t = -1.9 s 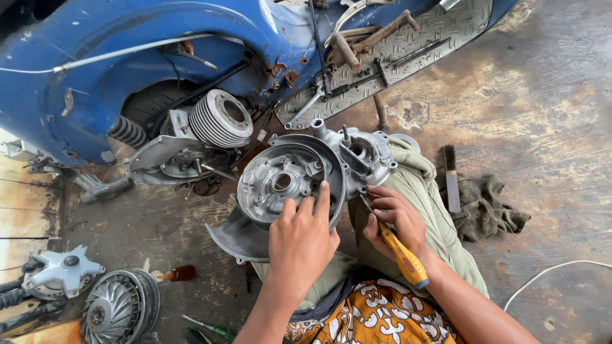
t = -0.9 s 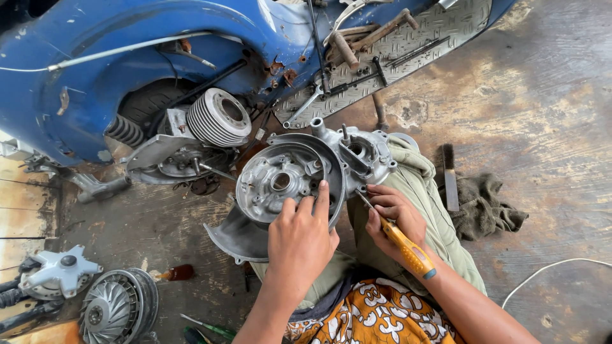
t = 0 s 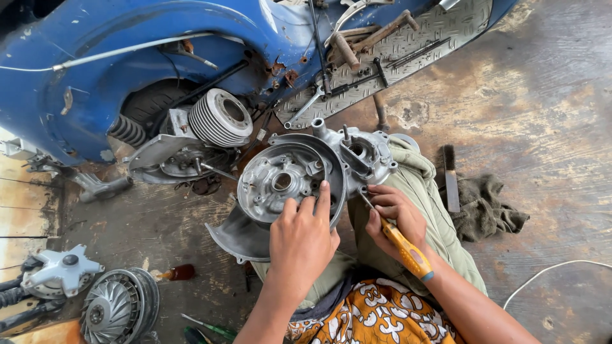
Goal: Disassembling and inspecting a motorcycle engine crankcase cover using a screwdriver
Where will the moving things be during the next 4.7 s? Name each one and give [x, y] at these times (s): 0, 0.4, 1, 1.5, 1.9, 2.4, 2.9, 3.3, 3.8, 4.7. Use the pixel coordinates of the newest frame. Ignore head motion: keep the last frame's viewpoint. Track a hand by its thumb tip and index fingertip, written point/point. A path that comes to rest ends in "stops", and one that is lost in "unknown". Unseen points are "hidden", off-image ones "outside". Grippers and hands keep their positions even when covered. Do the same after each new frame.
yellow-handled screwdriver: [401, 244] [406, 239] [431, 219] [428, 223] [426, 223] [429, 224] [430, 238] [406, 248] [402, 243] [369, 254]
left hand: [326, 227]/[323, 184] [325, 227]/[323, 185] [324, 227]/[319, 182] [323, 226]/[320, 181] [323, 225]/[320, 181] [312, 223]/[315, 182] [308, 220]/[312, 177] [308, 218]/[305, 187] [303, 213]/[297, 186] [295, 212]/[275, 201]
right hand: [370, 209]/[381, 217] [370, 209]/[382, 214] [394, 203]/[398, 206] [391, 207]/[395, 208] [389, 207]/[391, 202] [382, 208]/[383, 197] [373, 212]/[381, 202] [361, 214]/[368, 207] [360, 211]/[370, 210] [327, 223]/[331, 214]

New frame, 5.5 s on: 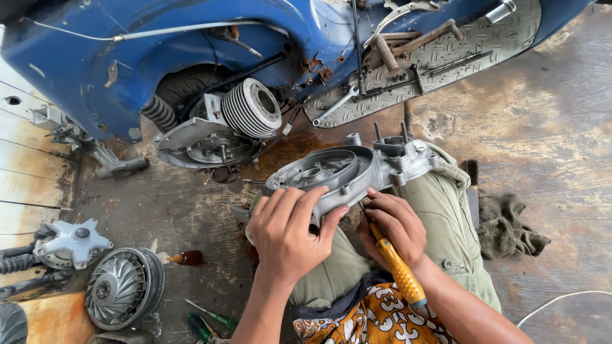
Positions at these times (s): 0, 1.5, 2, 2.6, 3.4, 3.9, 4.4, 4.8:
yellow-handled screwdriver: [395, 261] [398, 259] [399, 255] [406, 252] [402, 255] [404, 251] [407, 254] [403, 255]
right hand: [359, 221]/[367, 212] [363, 214]/[375, 224] [363, 211]/[371, 218] [363, 211]/[373, 219] [361, 214]/[375, 223] [363, 211]/[373, 218] [364, 217]/[377, 226] [360, 216]/[372, 224]

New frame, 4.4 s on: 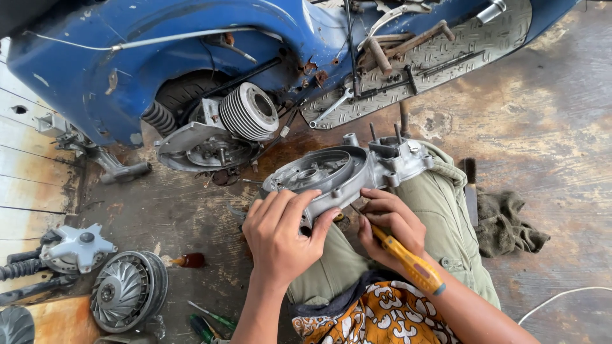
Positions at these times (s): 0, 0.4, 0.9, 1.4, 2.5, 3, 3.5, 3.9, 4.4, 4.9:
silver aluminium crankcase cover: [336, 177] [335, 176] [335, 176] [340, 176] [348, 174] [349, 174] [348, 175] [349, 174] [348, 175] [343, 176]
yellow-handled screwdriver: [403, 253] [399, 254] [396, 256] [416, 239] [418, 236] [415, 240] [415, 241] [420, 236] [429, 243] [433, 247]
right hand: [360, 217]/[373, 226] [356, 216]/[368, 223] [357, 215]/[370, 223] [369, 207]/[378, 209] [374, 202]/[382, 205] [368, 207]/[375, 207] [371, 206]/[378, 205] [375, 203]/[383, 203] [389, 205]/[399, 206] [394, 204]/[409, 210]

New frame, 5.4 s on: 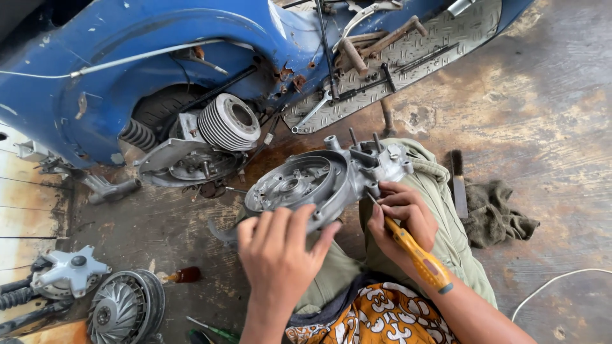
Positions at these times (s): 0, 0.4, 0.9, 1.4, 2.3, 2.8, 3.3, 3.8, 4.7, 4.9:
yellow-handled screwdriver: [413, 248] [405, 246] [404, 243] [415, 237] [414, 235] [368, 240] [369, 233] [450, 228] [450, 214] [470, 227]
right hand: [376, 207]/[391, 218] [372, 204]/[385, 214] [372, 200]/[384, 211] [374, 200]/[386, 207] [402, 206]/[394, 182] [370, 213]/[360, 187] [370, 199]/[367, 196] [418, 203]/[425, 202] [424, 194]/[423, 182] [447, 201]/[428, 190]

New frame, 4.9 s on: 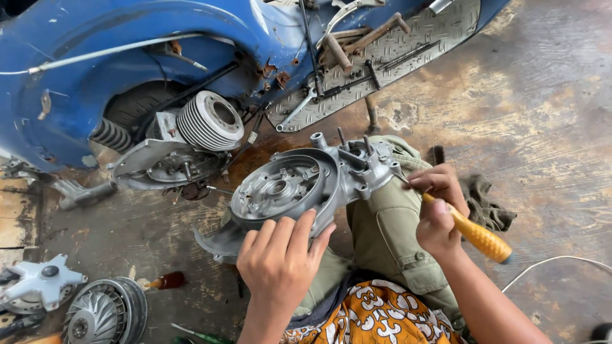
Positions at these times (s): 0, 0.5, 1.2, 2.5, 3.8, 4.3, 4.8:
silver aluminium crankcase cover: [302, 188] [307, 200] [310, 199] stops
yellow-handled screwdriver: [459, 222] [432, 241] [411, 246] [408, 243] [408, 242] [443, 242] [441, 237]
left hand: [327, 221]/[308, 211] [342, 247]/[325, 238] [342, 251]/[332, 237] [343, 252]/[334, 236] [342, 252]/[334, 234] [343, 251]/[334, 230] [340, 248]/[329, 239]
right hand: [436, 197]/[417, 185] [395, 223]/[394, 221] [382, 224]/[382, 214] [379, 218]/[380, 210] [378, 213]/[383, 212] [409, 220]/[409, 220] [407, 217]/[405, 212]

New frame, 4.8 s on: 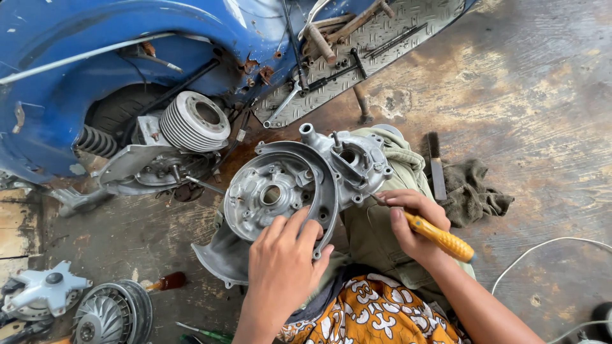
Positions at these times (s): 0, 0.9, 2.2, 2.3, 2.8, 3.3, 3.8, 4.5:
yellow-handled screwdriver: [428, 230] [445, 181] [436, 185] [438, 183] [440, 184] [463, 196] [453, 212] [442, 226]
left hand: [324, 248]/[312, 239] [290, 227]/[278, 199] [307, 218]/[285, 206] [307, 218]/[286, 206] [307, 219]/[284, 205] [307, 220]/[284, 207] [312, 213]/[298, 188] [331, 202]/[325, 182]
right hand: [393, 211]/[391, 206] [389, 184]/[394, 176] [382, 192]/[388, 190] [386, 187]/[390, 186] [384, 191]/[389, 189] [407, 191]/[413, 191] [397, 196]/[407, 195] [391, 198]/[404, 199]

